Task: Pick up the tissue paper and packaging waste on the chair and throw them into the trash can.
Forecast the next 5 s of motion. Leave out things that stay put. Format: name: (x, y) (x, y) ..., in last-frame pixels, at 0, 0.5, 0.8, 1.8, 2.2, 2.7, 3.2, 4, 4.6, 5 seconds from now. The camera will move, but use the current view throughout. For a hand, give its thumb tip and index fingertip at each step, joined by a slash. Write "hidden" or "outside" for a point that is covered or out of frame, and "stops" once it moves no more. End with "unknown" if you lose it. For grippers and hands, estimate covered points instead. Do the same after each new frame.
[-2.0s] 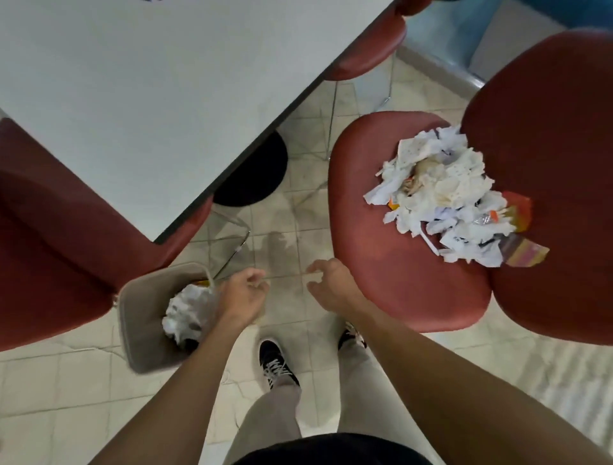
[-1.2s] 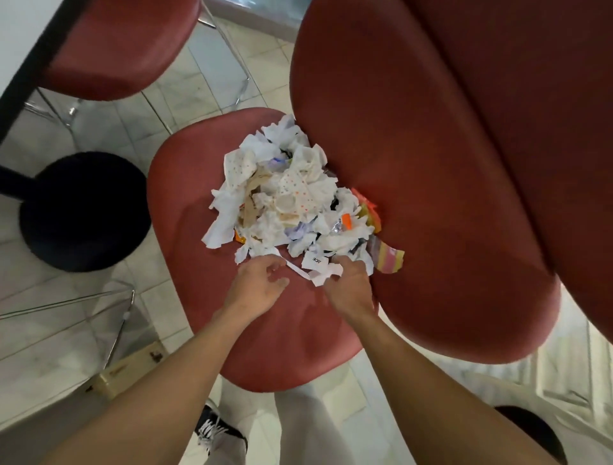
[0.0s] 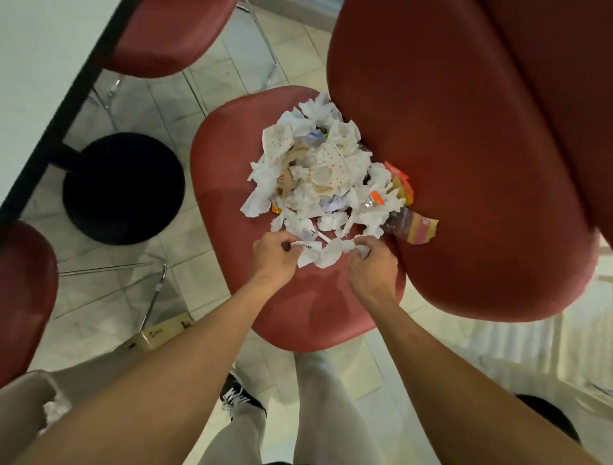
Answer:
white printed paper scrap: (308, 252) (147, 329) (14, 426) outside hidden hidden hidden hidden hidden hidden
twisted white tissue strip: (335, 249) (196, 306) (75, 367) hidden hidden hidden hidden hidden hidden hidden
crumpled white tissue: (294, 225) (294, 225) (294, 225) (294, 225) (294, 225) (294, 225) (308, 209) (310, 219) (280, 234) (177, 312)
small white tissue piece: hidden (332, 221) (332, 221) (332, 221) (332, 221) (332, 221) (332, 221) (340, 225) (326, 234) (229, 292)
left hand: (299, 245)/(302, 240) (143, 324)/(152, 316) (15, 422)/(24, 409) outside (98, 382)/(100, 368) (278, 251)/(278, 239) (323, 211)/(310, 185) (308, 224)/(307, 211) (269, 233)/(268, 232) (149, 317)/(147, 318)
right hand: (359, 253)/(354, 240) (216, 303)/(213, 286) (92, 354)/(90, 340) (76, 404)/(81, 380) (222, 318)/(225, 297) (355, 237)/(359, 226) (369, 209)/(389, 209) (357, 234)/(363, 240) (326, 244)/(327, 251) (221, 309)/(221, 315)

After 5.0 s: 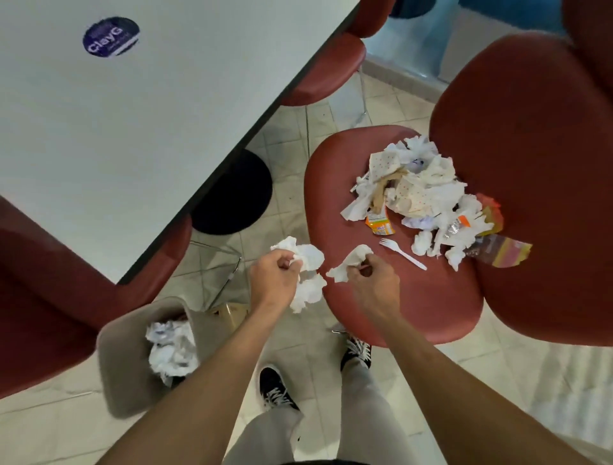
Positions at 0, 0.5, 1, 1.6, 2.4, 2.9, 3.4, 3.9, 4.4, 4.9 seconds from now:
crumpled white tissue: (306, 269) (134, 345) (120, 363) hidden hidden hidden hidden hidden hidden hidden
small white tissue piece: (349, 263) (197, 312) (163, 349) hidden hidden hidden hidden hidden hidden hidden
folded dotted paper piece: (404, 204) (404, 204) (404, 204) (404, 204) (404, 204) (412, 203) (410, 195) (360, 229) (223, 303) (111, 373)
orange-dotted paper piece: (415, 197) (415, 197) (415, 197) (415, 197) (415, 197) (422, 203) (427, 203) (405, 227) (282, 281) (151, 357)
left hand: (299, 261)/(299, 260) (101, 355)/(100, 354) (93, 381)/(83, 376) (187, 329)/(184, 322) (381, 208)/(381, 200) (407, 199)/(420, 184) (412, 190)/(410, 188) (356, 225)/(355, 221) (212, 313)/(211, 310) (100, 390)/(95, 384)
right hand: (354, 266)/(352, 272) (178, 330)/(179, 328) (149, 369)/(147, 351) (245, 311)/(245, 298) (422, 211)/(424, 205) (423, 211)/(429, 210) (440, 210)/(445, 209) (420, 236)/(425, 235) (298, 290)/(302, 283) (165, 357)/(172, 352)

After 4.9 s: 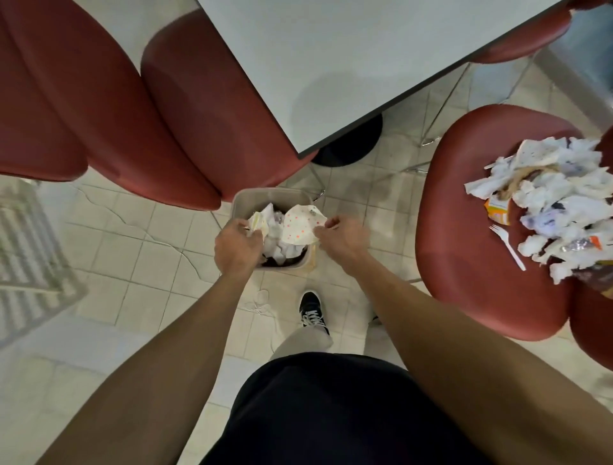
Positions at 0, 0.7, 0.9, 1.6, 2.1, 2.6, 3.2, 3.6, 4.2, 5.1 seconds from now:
small orange and silver wrapper: (498, 210) (498, 210) (498, 210) (495, 216) (482, 217) (474, 207) (350, 215) (267, 233) (256, 232) (256, 232)
white plastic fork: (509, 246) (509, 246) (509, 246) (506, 244) (497, 251) (502, 243) (399, 211) (307, 227) hidden hidden
left hand: (257, 231)/(251, 226) (365, 214)/(359, 201) (435, 210)/(430, 196) (499, 217)/(510, 213) (500, 216)/(495, 220) (497, 203)/(497, 203) (358, 217)/(358, 217) (269, 233)/(270, 232) (305, 235)/(303, 224) (503, 195)/(507, 185)
right hand: (317, 229)/(324, 227) (430, 224)/(434, 227) (494, 226)/(500, 229) (527, 248)/(523, 239) (523, 264)/(517, 263) (524, 259)/(514, 257) (416, 231)/(411, 230) (321, 241)/(318, 243) (360, 248)/(359, 245) (533, 224)/(531, 208)

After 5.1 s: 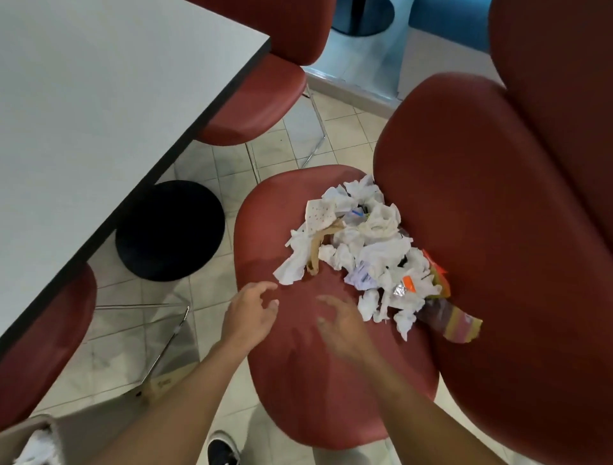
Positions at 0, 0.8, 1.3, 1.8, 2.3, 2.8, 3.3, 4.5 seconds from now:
long white tissue: (292, 261) (293, 267) (216, 344) outside outside hidden hidden hidden
brown paper napkin: (317, 245) (319, 272) (276, 335) (127, 418) outside outside stops
small crumpled white tissue: (343, 257) (343, 257) (343, 257) (343, 257) (343, 257) (343, 257) (343, 257) (331, 275)
left hand: (276, 301)/(278, 286) (280, 295)/(290, 288) (208, 374)/(222, 365) outside outside outside (171, 361)/(173, 344) (288, 290)/(285, 280)
right hand: (320, 319)/(315, 297) (314, 291)/(311, 290) (268, 365)/(257, 371) outside outside outside (225, 338)/(219, 341) (332, 278)/(332, 264)

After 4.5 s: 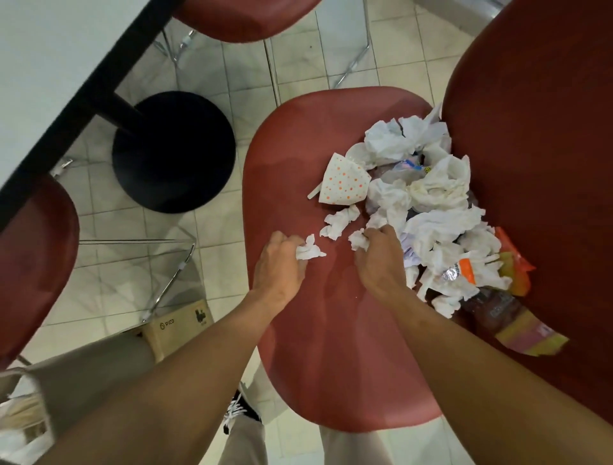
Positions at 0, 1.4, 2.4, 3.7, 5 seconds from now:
small crumpled white tissue: (308, 249) outside hidden hidden hidden
small crumpled white tissue: (360, 239) outside hidden hidden hidden
small white tissue scrap: (339, 221) (339, 221) (339, 221) (336, 234) (45, 418)
soft white tissue wad: (388, 200) (388, 200) (388, 200) (376, 222) (71, 395)
left hand: (306, 258)/(303, 243) outside (113, 376)/(105, 343) (329, 241)/(340, 230) outside/(4, 417)
right hand: (364, 248)/(365, 228) outside (200, 377)/(202, 343) (397, 216)/(390, 199) (36, 432)/(38, 392)

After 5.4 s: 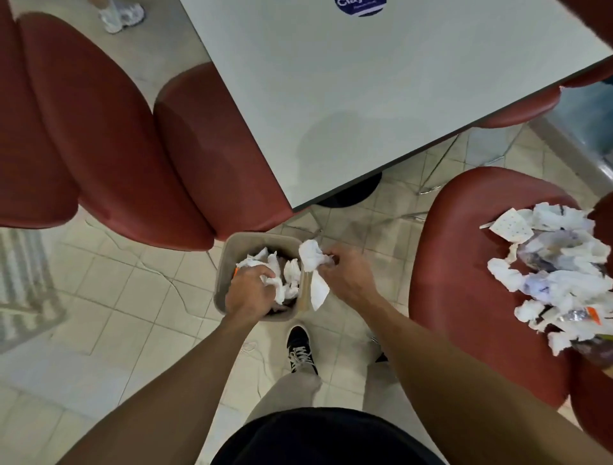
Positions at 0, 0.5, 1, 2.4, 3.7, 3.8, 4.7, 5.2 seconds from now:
soft white tissue wad: (314, 268) (282, 266) hidden hidden hidden hidden hidden hidden
flat white tissue piece: (505, 274) (505, 274) (505, 274) (514, 278) (299, 265) (275, 270) hidden hidden
small white tissue ball: (529, 311) (529, 311) (529, 311) (511, 315) (343, 277) (321, 278) hidden hidden
left hand: (270, 286)/(278, 278) (265, 277)/(264, 268) (374, 259)/(374, 248) (496, 270)/(504, 275) (294, 285)/(297, 278) (271, 289)/(273, 278) (301, 280)/(306, 277) (414, 282)/(417, 272)
right hand: (323, 265)/(318, 254) (316, 261)/(321, 238) (453, 272)/(457, 253) (526, 322)/(515, 321) (358, 274)/(347, 271) (336, 274)/(326, 272) (356, 287)/(352, 288) (469, 311)/(464, 300)

